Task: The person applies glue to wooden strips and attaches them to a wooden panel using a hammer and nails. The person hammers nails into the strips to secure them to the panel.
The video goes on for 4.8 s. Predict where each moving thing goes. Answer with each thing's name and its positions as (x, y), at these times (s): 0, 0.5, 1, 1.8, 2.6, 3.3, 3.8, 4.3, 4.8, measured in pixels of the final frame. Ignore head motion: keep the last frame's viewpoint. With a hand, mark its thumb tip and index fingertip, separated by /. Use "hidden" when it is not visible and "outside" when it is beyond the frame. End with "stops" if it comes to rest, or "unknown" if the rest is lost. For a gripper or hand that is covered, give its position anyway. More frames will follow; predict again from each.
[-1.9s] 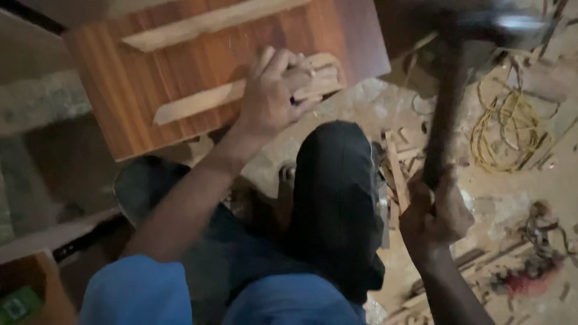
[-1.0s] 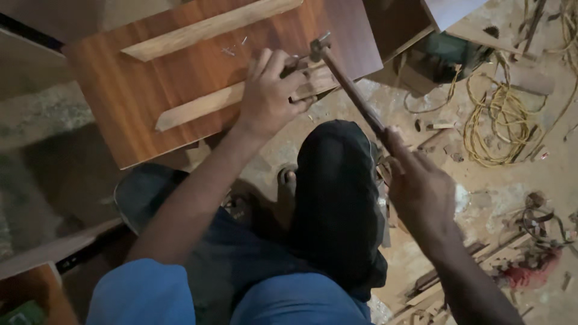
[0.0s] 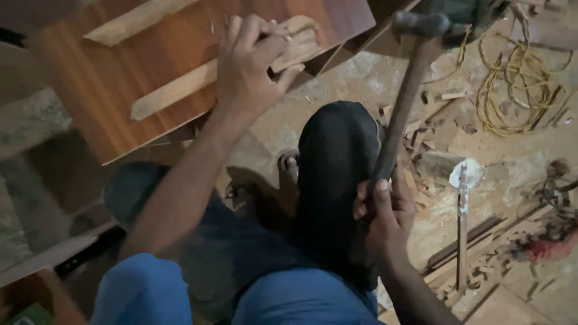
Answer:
hammer with wooden handle: (404, 104) (412, 110) (420, 108) (428, 108) (344, 93) (294, 106) (288, 92) (292, 80) (297, 86)
small wooden block: (294, 51) (298, 42) (236, 69) (239, 74) stops
left hand: (295, 69)/(283, 50) (298, 59)/(284, 42) (241, 88)/(222, 71) (221, 13)/(217, 13) (216, 44)/(214, 40) (214, 57)/(214, 51) (216, 55)/(216, 50) (219, 52)/(218, 50) (212, 47)/(209, 40)
right hand: (382, 181)/(392, 149) (389, 177)/(393, 146) (390, 175)/(393, 149) (395, 178)/(403, 148) (356, 181)/(352, 164) (334, 168)/(339, 140) (336, 163)/(334, 127) (345, 163)/(342, 126) (342, 163)/(342, 131)

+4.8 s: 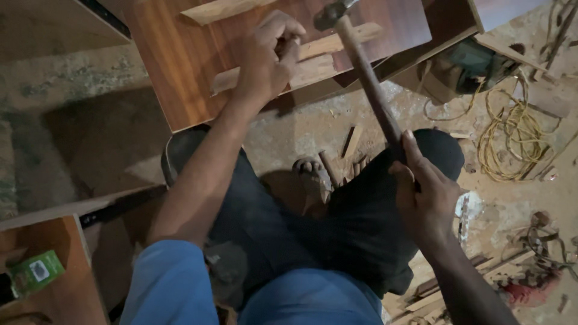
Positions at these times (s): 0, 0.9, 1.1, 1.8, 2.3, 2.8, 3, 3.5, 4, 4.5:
hammer with wooden handle: (372, 88) (365, 93) (361, 88) (353, 88) (407, 82) (424, 96) (363, 93) (416, 81) (360, 86) (371, 88)
left hand: (296, 41)/(297, 35) (302, 88)/(297, 66) (302, 91)/(295, 72) (305, 95)/(294, 72) (303, 95)/(294, 72) (302, 93)/(295, 75) (302, 91)/(297, 70) (307, 92)/(294, 74) (304, 88)/(298, 67) (306, 86)/(294, 70)
right hand: (399, 165)/(409, 134) (401, 167)/(404, 135) (398, 163)/(403, 131) (394, 162)/(398, 132) (415, 163)/(418, 143) (407, 161)/(396, 159) (389, 161)/(394, 132) (414, 160)/(437, 135) (396, 161)/(401, 132) (398, 159)/(402, 126)

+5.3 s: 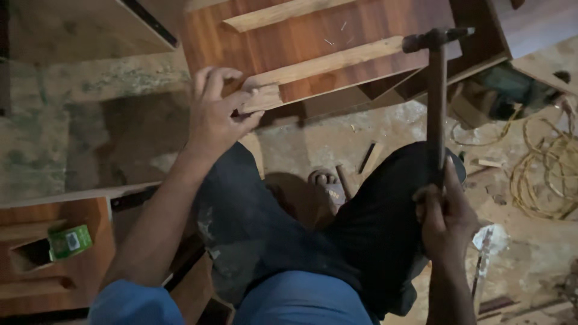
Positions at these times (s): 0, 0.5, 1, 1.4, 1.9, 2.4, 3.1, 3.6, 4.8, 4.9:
hammer with wooden handle: (437, 113) (418, 113) (429, 109) (386, 122) (331, 125) (317, 115) (324, 110) (337, 116) (321, 112) (319, 104)
small metal nail: (329, 42) (324, 43) (281, 58) (246, 70) (255, 79) (257, 85) (258, 85) hidden hidden hidden
left hand: (256, 115)/(248, 97) (321, 42)/(319, 34) (301, 29)/(299, 24) (245, 66)/(245, 61) (254, 79)/(256, 75) (259, 84)/(260, 82) (256, 87)/(259, 85) (255, 101)/(250, 78) (263, 119)/(254, 94) (262, 119)/(253, 97)
right hand: (432, 188)/(450, 159) (420, 188)/(437, 156) (428, 190)/(444, 159) (407, 192)/(418, 163) (356, 190)/(358, 185) (355, 185)/(360, 155) (356, 180)/(360, 151) (369, 191)/(374, 160) (367, 177)/(364, 147) (372, 174)/(366, 144)

